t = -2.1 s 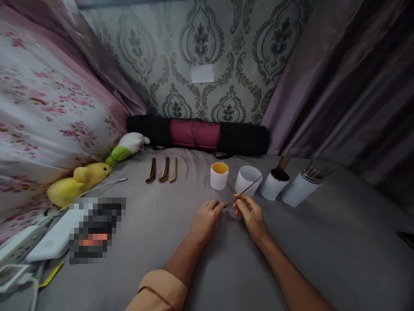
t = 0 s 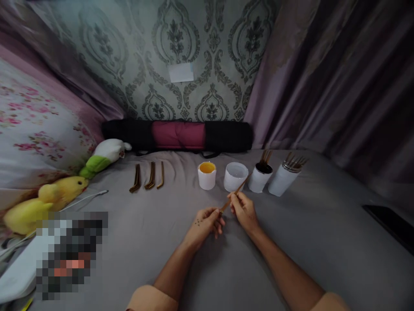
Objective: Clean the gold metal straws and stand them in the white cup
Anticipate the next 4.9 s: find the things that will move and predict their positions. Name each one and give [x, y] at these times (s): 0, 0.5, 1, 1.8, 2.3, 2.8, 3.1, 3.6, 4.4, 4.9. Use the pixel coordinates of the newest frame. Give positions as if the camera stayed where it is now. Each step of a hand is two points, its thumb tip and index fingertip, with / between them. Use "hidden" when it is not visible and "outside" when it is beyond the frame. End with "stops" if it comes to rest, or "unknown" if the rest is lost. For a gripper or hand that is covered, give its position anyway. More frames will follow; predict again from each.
gold metal straw: [232, 199] [233, 202] [233, 204] [238, 201] [240, 203] [239, 202] [242, 200] [268, 185] [299, 153] [284, 156]
left hand: [222, 209]/[224, 214] [225, 215]/[227, 214] [225, 215]/[227, 215] [225, 216]/[227, 216] [225, 216]/[226, 215] [223, 213]/[224, 213] [219, 210]/[223, 211] [212, 206]/[215, 204] stops
right hand: [233, 195]/[229, 198] [235, 196]/[231, 200] [239, 195]/[234, 198] [258, 185]/[250, 187] [266, 184]/[258, 185] [267, 185]/[260, 187] [271, 183]/[264, 185] [301, 170]/[294, 173] [340, 133]/[327, 135] [305, 137]/[296, 139]

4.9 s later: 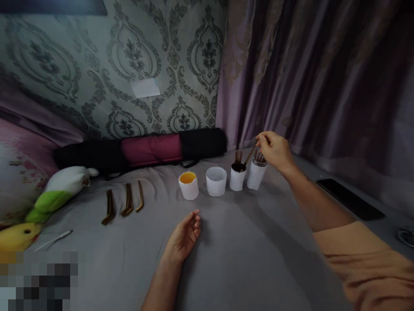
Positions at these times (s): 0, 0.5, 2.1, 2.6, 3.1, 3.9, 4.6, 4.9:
gold metal straw: [250, 155] [245, 157] hidden [241, 159] [242, 159] hidden hidden hidden
right hand: [261, 137]/[256, 139] [250, 145]/[246, 150] unknown

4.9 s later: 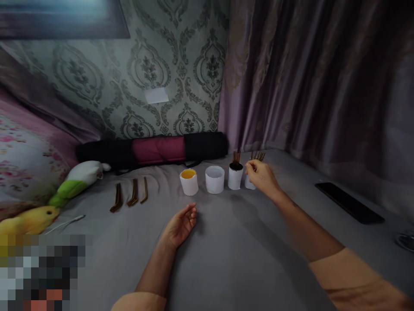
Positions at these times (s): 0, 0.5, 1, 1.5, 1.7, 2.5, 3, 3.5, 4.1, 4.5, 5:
left hand: [192, 208]/[195, 205] [192, 207]/[194, 205] [191, 207]/[193, 205] [189, 205]/[192, 204] [190, 204]/[192, 204] [176, 197]/[176, 197] [154, 199]/[155, 198] [140, 199]/[143, 197] stops
right hand: [248, 165]/[245, 168] [227, 182]/[225, 187] [206, 198]/[207, 206] [206, 201]/[208, 209] stops

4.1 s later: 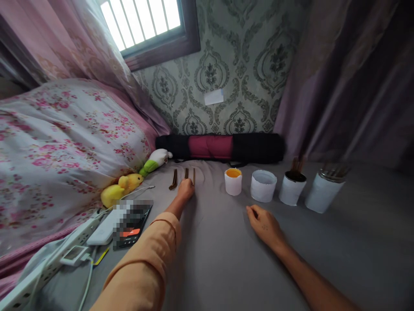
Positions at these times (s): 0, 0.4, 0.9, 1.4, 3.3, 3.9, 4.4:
left hand: [191, 186]/[193, 185] [191, 186]/[193, 186] [191, 187]/[193, 186] [191, 187]/[193, 186] [192, 185]/[193, 185] [193, 184]/[194, 184] [199, 182]/[199, 182]

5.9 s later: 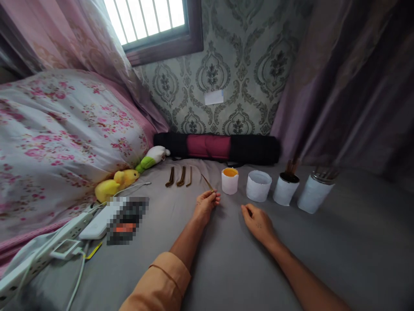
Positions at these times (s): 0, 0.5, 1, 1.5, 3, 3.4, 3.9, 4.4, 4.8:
gold metal straw: [208, 184] [212, 188] [214, 178] [231, 180] [257, 199] [260, 199] [259, 198] [255, 200] [253, 197]
left hand: [217, 194]/[217, 191] [221, 198]/[221, 194] [223, 200]/[225, 195] [229, 204]/[234, 200] [231, 208]/[238, 205] [233, 208]/[237, 205] [234, 203]/[239, 208] [236, 211]/[241, 211] [238, 214]/[243, 213]
right hand: [243, 207]/[244, 215] [243, 207]/[242, 214] [244, 208]/[241, 211] [245, 204]/[241, 203] [244, 203]/[242, 202] [248, 201]/[245, 201] stops

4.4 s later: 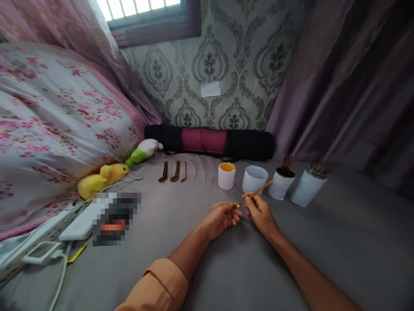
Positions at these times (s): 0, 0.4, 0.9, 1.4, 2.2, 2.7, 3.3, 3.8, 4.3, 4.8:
gold metal straw: [253, 194] [252, 192] [252, 196] [253, 198] [256, 201] [258, 200] [288, 189] [316, 169] [319, 159] [307, 162]
right hand: [247, 197]/[243, 197] [248, 196]/[243, 196] [264, 188]/[255, 189] [273, 184]/[263, 185] [285, 184]/[279, 187] [284, 184]/[280, 188] [320, 171]/[317, 176] [364, 148]/[352, 152] [359, 135]/[349, 138] [332, 141]/[324, 144]

